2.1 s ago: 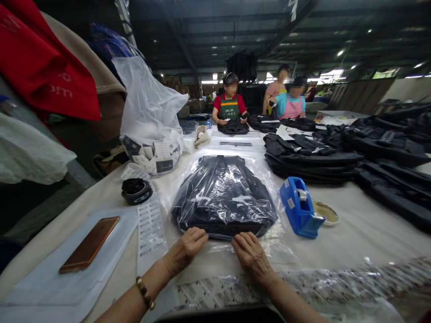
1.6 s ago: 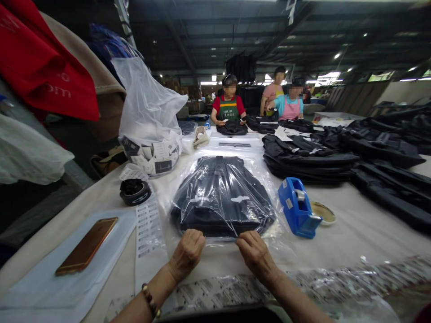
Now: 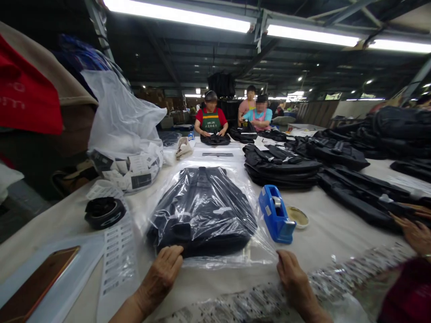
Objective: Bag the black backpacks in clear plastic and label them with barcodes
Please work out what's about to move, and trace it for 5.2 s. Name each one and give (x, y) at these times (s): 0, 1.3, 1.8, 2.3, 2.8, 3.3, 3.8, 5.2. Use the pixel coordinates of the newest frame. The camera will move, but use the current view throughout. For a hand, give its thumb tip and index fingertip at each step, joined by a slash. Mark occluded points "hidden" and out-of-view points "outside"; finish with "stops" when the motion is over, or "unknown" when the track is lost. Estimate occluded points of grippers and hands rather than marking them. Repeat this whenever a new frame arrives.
black backpack in clear plastic bag: (203, 214) (203, 221) (201, 219) (200, 219) (195, 220) (194, 221) (200, 217) (201, 217)
left hand: (177, 263)/(183, 262) (119, 274)/(120, 252) (121, 270)/(125, 271) (111, 291)/(120, 276) (112, 272)/(118, 273) (111, 275)/(115, 273) (116, 274)/(121, 265) (172, 267)/(177, 271)
right hand: (282, 263)/(277, 253) (204, 260)/(200, 267) (206, 260)/(202, 266) (208, 261)/(206, 268) (210, 266)/(207, 267) (233, 266)/(224, 262) (283, 254)/(281, 249) (234, 260)/(230, 264)

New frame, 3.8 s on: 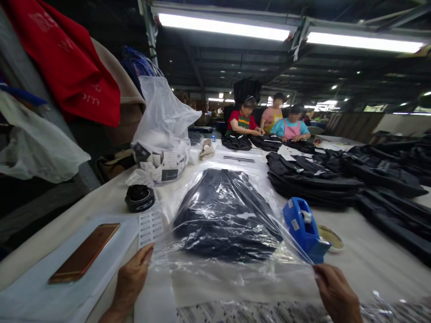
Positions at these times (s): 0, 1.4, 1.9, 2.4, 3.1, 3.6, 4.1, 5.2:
left hand: (152, 253)/(154, 246) (201, 258)/(203, 263) (202, 241)/(198, 250) (239, 251)/(240, 247) (236, 254)/(234, 248) (236, 244)/(233, 249) stops
right hand: (315, 273)/(311, 267) (261, 266)/(254, 268) (260, 246)/(264, 257) (258, 246)/(261, 254) (284, 259)/(287, 266) (283, 250)/(287, 258) (307, 257)/(302, 259) (332, 257)/(324, 264)

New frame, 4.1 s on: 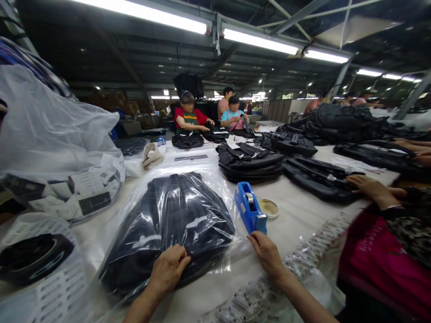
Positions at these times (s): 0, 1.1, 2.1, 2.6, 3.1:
right hand: (250, 238)/(250, 239) (267, 229)/(264, 236) (206, 255)/(208, 257) (205, 253)/(207, 245) (206, 260)/(200, 255)

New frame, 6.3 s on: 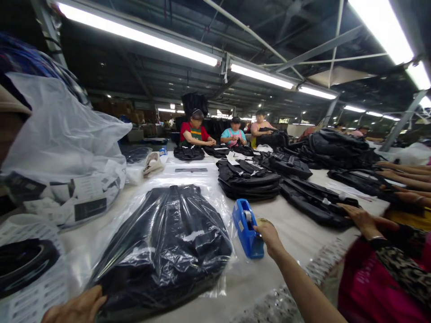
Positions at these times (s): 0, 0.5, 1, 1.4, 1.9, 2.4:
black backpack in clear plastic bag: hidden (171, 245) (169, 248) (156, 251) (160, 245) (161, 249)
right hand: (252, 222)/(254, 230) (263, 251)/(263, 254) (152, 312)/(164, 319) (106, 297)/(110, 302) (120, 280)/(121, 272) (149, 307)/(130, 302)

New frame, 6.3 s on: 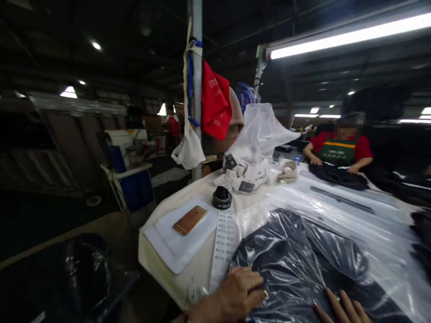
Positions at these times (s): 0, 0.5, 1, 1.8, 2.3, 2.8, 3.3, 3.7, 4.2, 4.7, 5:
black backpack in clear plastic bag: (306, 274) hidden hidden (284, 267) (284, 267) (284, 267) (284, 267) (284, 267) (320, 282) (321, 277) (321, 276)
strip of barcode labels: (224, 242) (221, 236) (219, 236) (219, 231) stops
small white barcode sticker: hidden hidden hidden hidden (211, 249) (216, 245) (236, 274) (264, 288) (295, 233) (313, 244) (313, 245)
left hand: (257, 293)/(259, 277) (215, 244)/(211, 240) (213, 261)/(211, 256) (208, 257)/(210, 255) (210, 257)/(214, 255) (211, 257)/(214, 256) (230, 255)/(228, 267) (268, 273)/(260, 284) (297, 228)/(290, 232) (316, 244)/(314, 243) (313, 246)/(311, 246)

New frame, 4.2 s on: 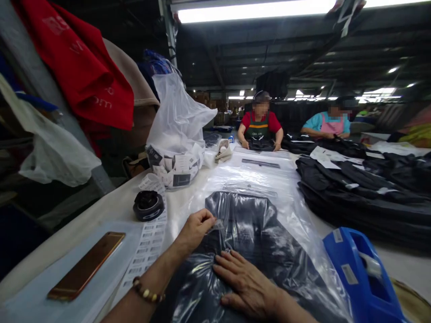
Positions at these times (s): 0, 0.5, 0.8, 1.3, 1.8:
black backpack in clear plastic bag: (246, 260) (249, 249) (249, 248) (247, 250) (247, 253)
small white barcode sticker: (217, 223) (242, 218) stops
left hand: (216, 217)/(212, 224) (244, 217)/(242, 217) (243, 219)/(242, 219) stops

